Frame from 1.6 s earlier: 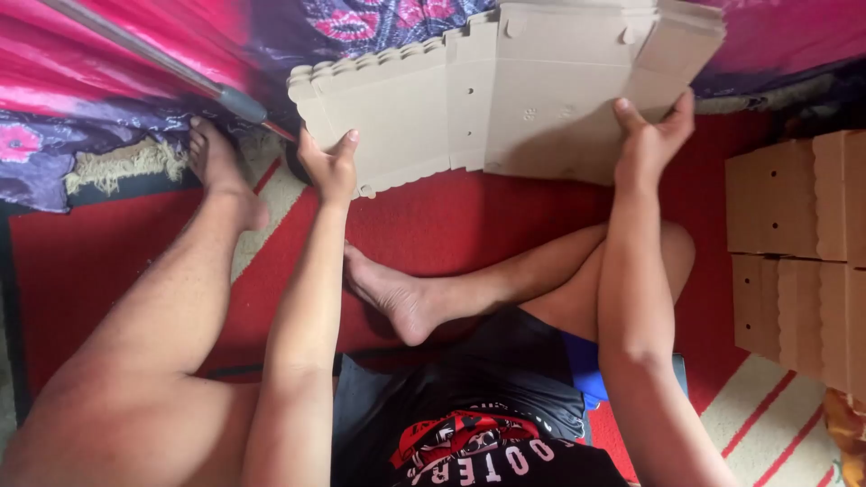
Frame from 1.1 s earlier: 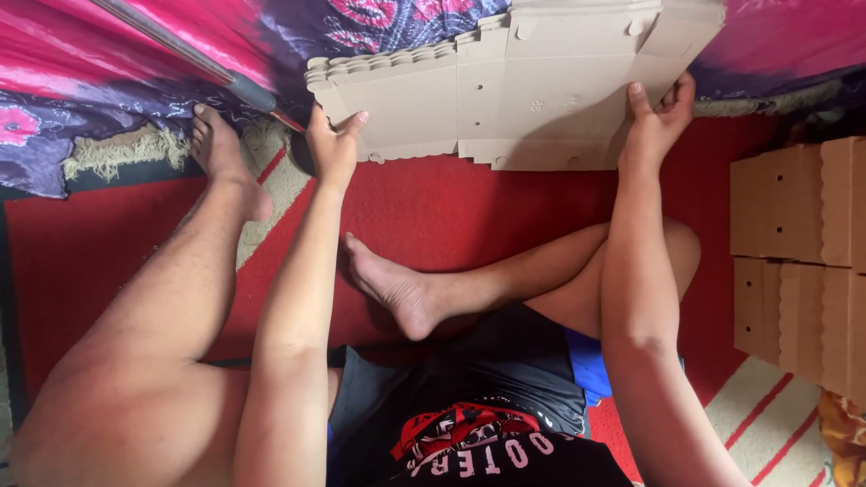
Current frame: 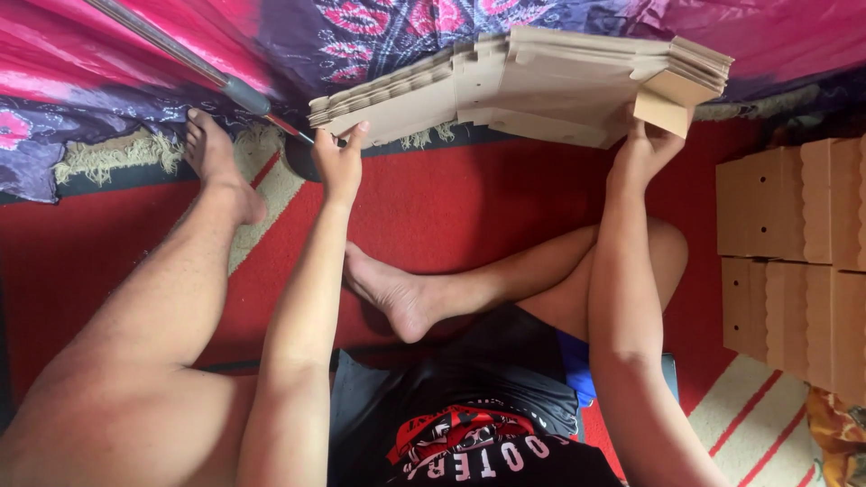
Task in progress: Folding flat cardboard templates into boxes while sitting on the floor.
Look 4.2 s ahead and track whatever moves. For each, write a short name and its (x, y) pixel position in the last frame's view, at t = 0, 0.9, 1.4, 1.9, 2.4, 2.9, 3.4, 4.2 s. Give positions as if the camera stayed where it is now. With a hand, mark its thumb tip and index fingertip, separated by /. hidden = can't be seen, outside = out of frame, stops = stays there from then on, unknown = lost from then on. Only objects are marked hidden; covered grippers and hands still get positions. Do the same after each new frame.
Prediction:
stack of flat cardboard box templates: (521, 88) (583, 123) (561, 167) (536, 164) (541, 152) (545, 154) (544, 147) (559, 143)
left hand: (372, 125)/(341, 110) (458, 179)/(464, 178) (556, 111)/(566, 104) (553, 105)/(568, 79) (552, 192)/(548, 138) (525, 181)/(514, 132) (541, 219)/(548, 132) (539, 202)/(554, 130)
right hand: (628, 101)/(675, 88) (596, 162)/(634, 157) (566, 211)/(556, 203) (543, 222)/(546, 202) (619, 187)/(627, 183) (627, 191)/(662, 188) (583, 176)/(596, 160) (615, 173)/(593, 176)

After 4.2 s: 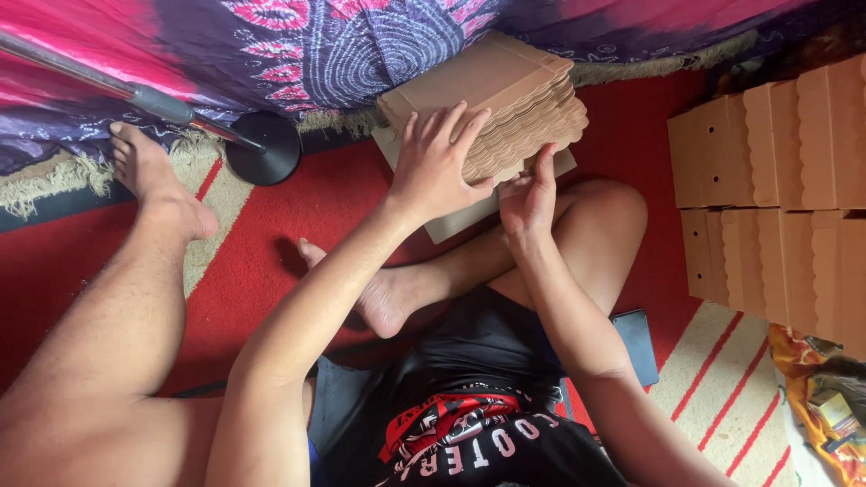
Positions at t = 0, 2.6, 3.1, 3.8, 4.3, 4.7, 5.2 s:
stack of flat cardboard box templates: (487, 119) (469, 145) (452, 189) stops
single cardboard box template: hidden hidden hidden outside (427, 8) (379, 125) (450, 99)
left hand: (489, 181)/(490, 107) (479, 218)/(495, 147) (502, 287)/(522, 146) (272, 41)/(263, 43) (194, 56)/(186, 66) (171, 114)/(176, 92) (206, 139)/(227, 128)

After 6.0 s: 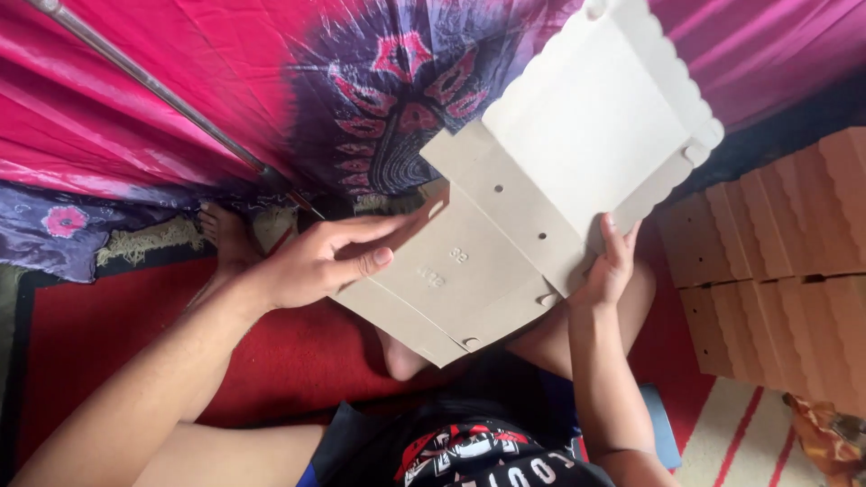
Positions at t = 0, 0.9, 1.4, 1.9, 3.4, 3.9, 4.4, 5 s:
single cardboard box template: (525, 203) (534, 143) (545, 171) (437, 206) (359, 248) (342, 266) stops
left hand: (391, 254)/(413, 221) (378, 202)/(381, 142) (410, 234)/(420, 190) (366, 246)/(365, 222) (321, 311)/(310, 298) (320, 336)/(307, 325) stops
right hand: (608, 214)/(644, 202) (653, 162)/(696, 144) (683, 176)/(720, 129) (533, 198)/(547, 166) (454, 286)/(449, 268) (429, 308)/(423, 270) (405, 319)/(407, 309) (412, 347)/(406, 317)

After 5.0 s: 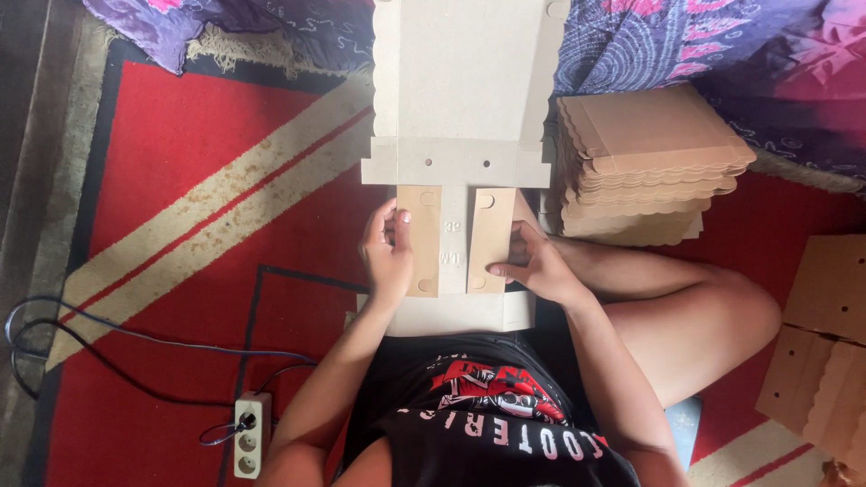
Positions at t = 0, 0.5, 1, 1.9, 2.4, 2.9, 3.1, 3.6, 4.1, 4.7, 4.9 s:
single cardboard box template: (457, 162) (459, 160) (459, 161) (496, 185) (622, 146) (522, 90) (502, 93) (484, 110) (490, 110) (503, 116) (511, 126)
left hand: (405, 214)/(396, 200) (414, 214)/(399, 192) (420, 236)/(408, 200) (436, 256)/(447, 248) (487, 196)/(496, 197) (471, 160)/(469, 116) (455, 160)/(452, 120) (434, 177)/(436, 142) (456, 216)/(435, 174) (483, 234)/(438, 172) (477, 233)/(429, 169)
right hand: (491, 272)/(495, 239) (500, 242)/(499, 248) (494, 260)/(509, 198) (527, 267)/(571, 225) (608, 217)/(686, 194) (541, 195)/(565, 143) (520, 192)/(538, 145) (503, 232)/(521, 163) (494, 242)/(518, 165) (518, 214)/(542, 168) (648, 196)/(677, 171)

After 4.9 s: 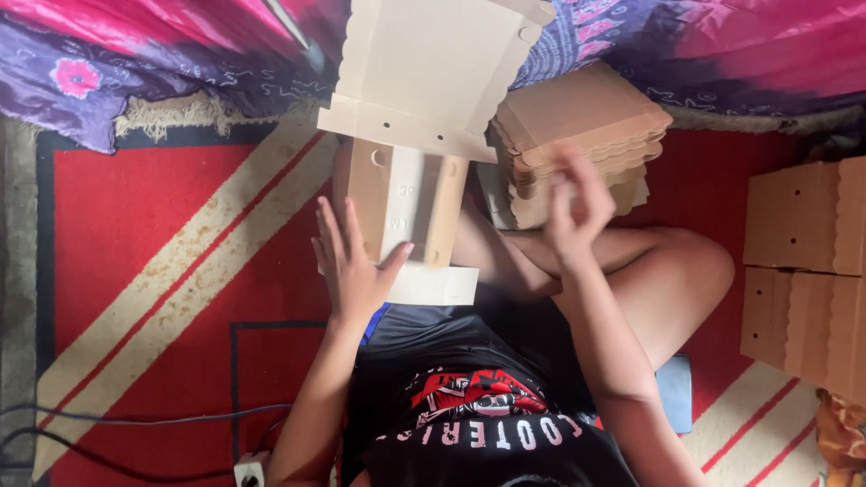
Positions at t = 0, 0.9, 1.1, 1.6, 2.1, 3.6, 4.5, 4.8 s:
stack of flat cardboard box templates: (579, 133) (577, 142) (580, 136) (645, 151) (583, 146) (558, 150) (570, 143) (568, 148)
left hand: (414, 246)/(348, 197) (393, 238)/(345, 202) (379, 237)/(342, 206) (359, 231)/(344, 207) (362, 229)/(346, 206) stops
right hand: (558, 174)/(576, 145) (570, 138)/(582, 143) (565, 141)/(581, 144) (645, 161)/(676, 160) (568, 171)/(598, 171) (623, 145)/(620, 122) (641, 119)/(633, 105) (626, 135)/(621, 117)

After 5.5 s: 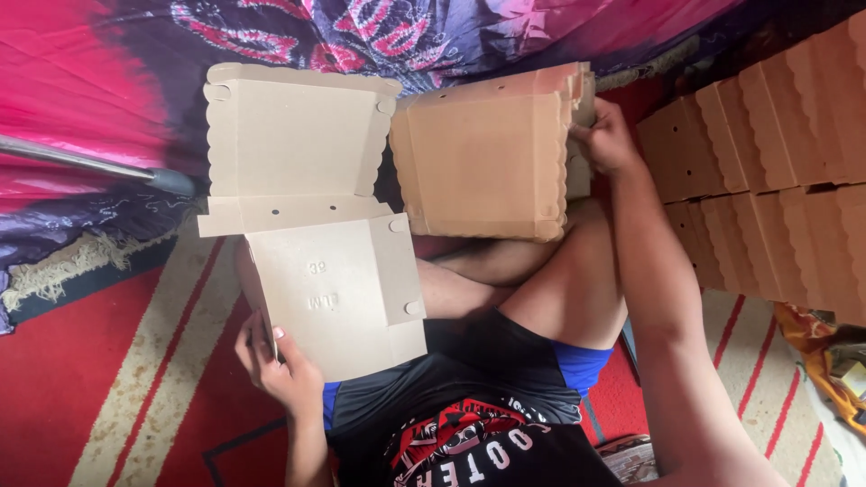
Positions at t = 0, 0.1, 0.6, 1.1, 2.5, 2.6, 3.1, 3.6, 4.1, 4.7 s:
stack of flat cardboard box templates: (490, 152) (503, 145) (547, 143) (564, 189) (500, 173) (500, 173) (485, 176) (486, 186) (482, 190) (511, 168)
single cardboard box template: (309, 214) (309, 215) (307, 216) (312, 219) (312, 278) (313, 295) (271, 325) (244, 327) (228, 380) (228, 380)
left hand: (279, 330)/(262, 312) (278, 330)/(262, 312) (277, 328)/(261, 312) (262, 341)/(269, 343) (205, 377)/(193, 358) (201, 380)/(191, 360) (184, 426)/(176, 415) (178, 423)/(99, 461) (470, 326)/(466, 316) (438, 270)/(449, 275)
right hand: (572, 133)/(566, 109) (590, 125)/(581, 98) (633, 122)/(637, 105) (640, 234)/(653, 194) (564, 254)/(616, 206) (545, 242)/(615, 180) (529, 229)/(566, 157) (548, 213)/(541, 173) (541, 205)/(552, 156) (578, 162)/(584, 154)

